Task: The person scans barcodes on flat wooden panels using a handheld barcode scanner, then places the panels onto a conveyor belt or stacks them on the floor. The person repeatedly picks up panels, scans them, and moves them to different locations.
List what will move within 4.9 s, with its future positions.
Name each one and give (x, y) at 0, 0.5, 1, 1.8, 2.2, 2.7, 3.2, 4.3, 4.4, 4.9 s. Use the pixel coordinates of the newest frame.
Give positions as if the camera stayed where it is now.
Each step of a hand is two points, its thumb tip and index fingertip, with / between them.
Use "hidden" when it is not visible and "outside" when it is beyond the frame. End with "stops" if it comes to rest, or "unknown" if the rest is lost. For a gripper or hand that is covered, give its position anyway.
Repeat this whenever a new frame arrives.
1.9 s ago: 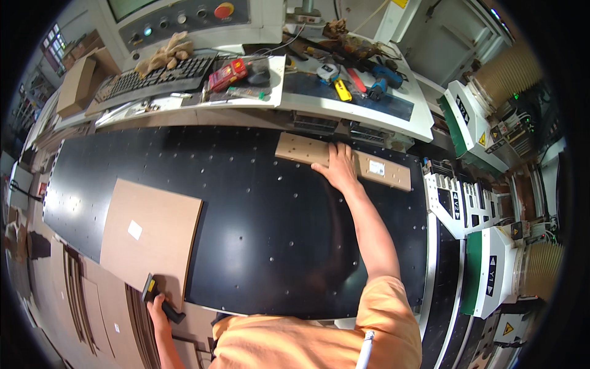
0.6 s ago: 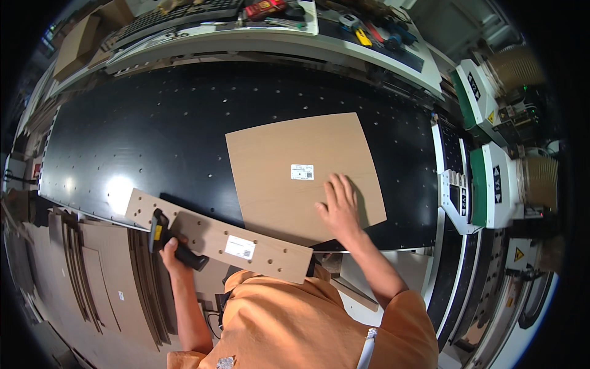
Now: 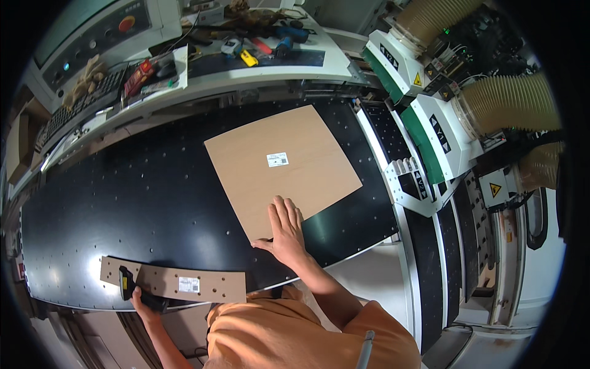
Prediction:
black handheld barcode scanner: (134, 290) (139, 289) (128, 291) (138, 290) (155, 336) outside outside outside outside outside
narrow wooden panel with drilled holes: (171, 283) (174, 282) (167, 285) (174, 280) (167, 312) outside outside outside outside outside
square wooden panel: (281, 169) (319, 124) (348, 118) (325, 122) (314, 138) hidden hidden hidden hidden hidden
left hand: (136, 288)/(142, 286) (140, 290)/(145, 289) (126, 288)/(137, 289) (137, 287)/(144, 285) (156, 336)/(152, 327) outside outside outside outside outside
right hand: (256, 243)/(273, 207) (296, 182)/(312, 152) (320, 173)/(334, 145) (326, 164)/(335, 138) (272, 202)/(275, 181) outside outside outside outside outside

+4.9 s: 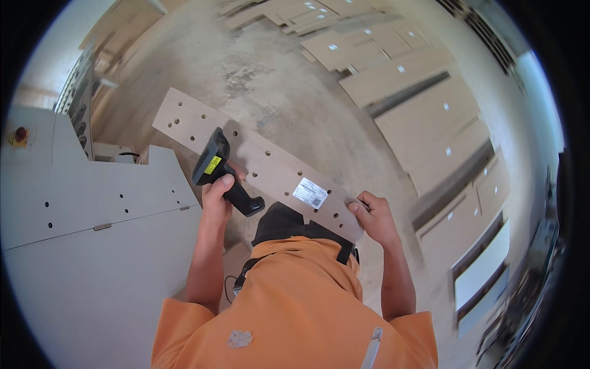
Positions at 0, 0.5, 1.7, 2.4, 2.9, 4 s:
black handheld barcode scanner: (221, 170) (210, 48) outside outside outside (236, 12)
narrow wooden panel with drilled holes: (263, 166) (221, 24) outside outside outside outside
left hand: (229, 179)/(234, 165) (220, 51)/(224, 49) outside outside outside (233, 14)/(231, 17)
right hand: (350, 206)/(356, 210) (314, 71)/(321, 76) outside (280, 14)/(282, 22) (278, 14)/(278, 20) (224, 83)/(226, 86)

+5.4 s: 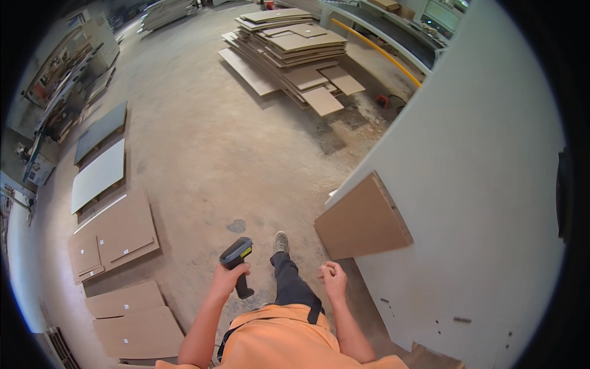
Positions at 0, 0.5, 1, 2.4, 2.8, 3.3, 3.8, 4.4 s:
black handheld barcode scanner: (238, 261) (226, 149) (254, 63) (266, 40) (275, 37) (288, 32) (338, 35) (376, 44)
L-shaped wooden panel: (301, 36) (301, 36) (301, 36) (304, 33) (304, 27) (309, 41) (347, 58) (377, 65)
left hand: (248, 266)/(244, 263) (234, 149)/(232, 153) (259, 62)/(258, 67) (269, 39)/(268, 42) (279, 37)/(278, 38) (290, 32)/(290, 34) (334, 34)/(331, 34) (372, 42)/(370, 43)
right hand: (324, 269)/(326, 265) (311, 192)/(311, 192) (312, 163)/(312, 167) outside (286, 30)/(293, 34) (308, 47)/(310, 54) (351, 74)/(357, 83) (372, 83)/(376, 93)

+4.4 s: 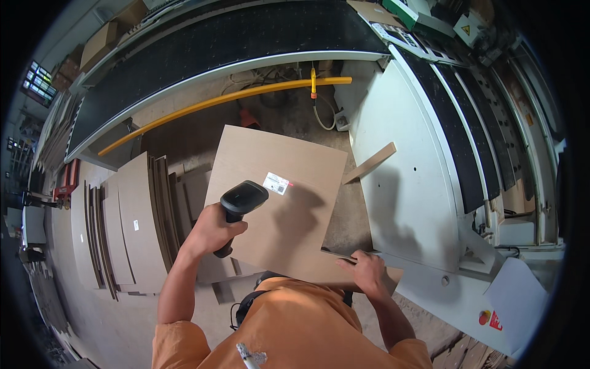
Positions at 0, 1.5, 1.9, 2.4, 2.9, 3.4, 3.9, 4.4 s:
black handheld barcode scanner: (240, 206) (215, 110) (169, 107) (203, 66) (202, 67) (210, 60) (172, 75) (174, 73)
L-shaped wooden panel: (275, 205) (296, 47) (260, 51) (218, 51) (198, 67) (170, 73) stops
yellow air blow gun: (313, 83) (313, 83) (313, 83) (313, 83) (313, 83) (311, 83) (363, 45) (234, 5)
left hand: (241, 227)/(234, 224) (221, 113)/(223, 117) (174, 103)/(178, 106) (209, 65)/(211, 68) (206, 64)/(208, 69) (214, 57)/(208, 66) (177, 72)/(172, 81) (178, 70)/(173, 81)
right hand: (339, 262)/(355, 260) (302, 75)/(304, 68) (321, 53)/(325, 45) (253, 72)/(255, 59) (325, 116)/(337, 112) (317, 109)/(317, 112) (380, 79)/(373, 82) (277, 51)/(272, 66)

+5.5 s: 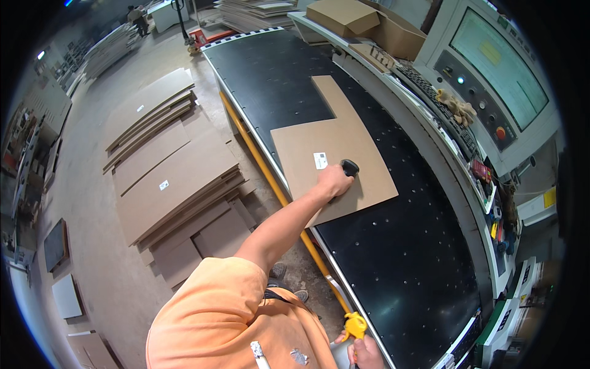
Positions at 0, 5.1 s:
black handheld barcode scanner: (347, 172) (333, 158)
yellow air blow gun: (354, 326) outside
left hand: (350, 179)/(337, 176) (336, 165)/(325, 167)
right hand: (354, 342)/(347, 336) (419, 359)/(408, 360)

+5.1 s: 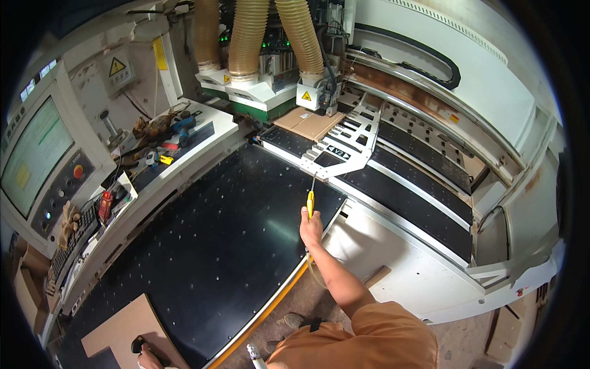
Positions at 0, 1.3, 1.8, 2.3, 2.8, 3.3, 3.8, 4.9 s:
black handheld barcode scanner: (139, 346) (139, 346) (139, 346) (140, 346) (146, 344) (146, 339) stops
yellow air blow gun: (311, 203) (239, 348) (242, 350) (248, 335) (315, 246) (247, 341) (239, 320) (243, 328)
left hand: (143, 344)/(149, 351) (143, 343)/(148, 351) (143, 343)/(147, 351) (144, 342)/(150, 351) (147, 341)/(151, 351) (147, 336)/(153, 344) (147, 333)/(153, 337) (149, 337)/(154, 343)
right hand: (304, 208)/(310, 216) (255, 355)/(260, 348) (257, 356)/(265, 351) (261, 341)/(266, 338) (317, 254)/(318, 262) (265, 338)/(258, 340) (248, 325)/(255, 335) (242, 324)/(250, 328)

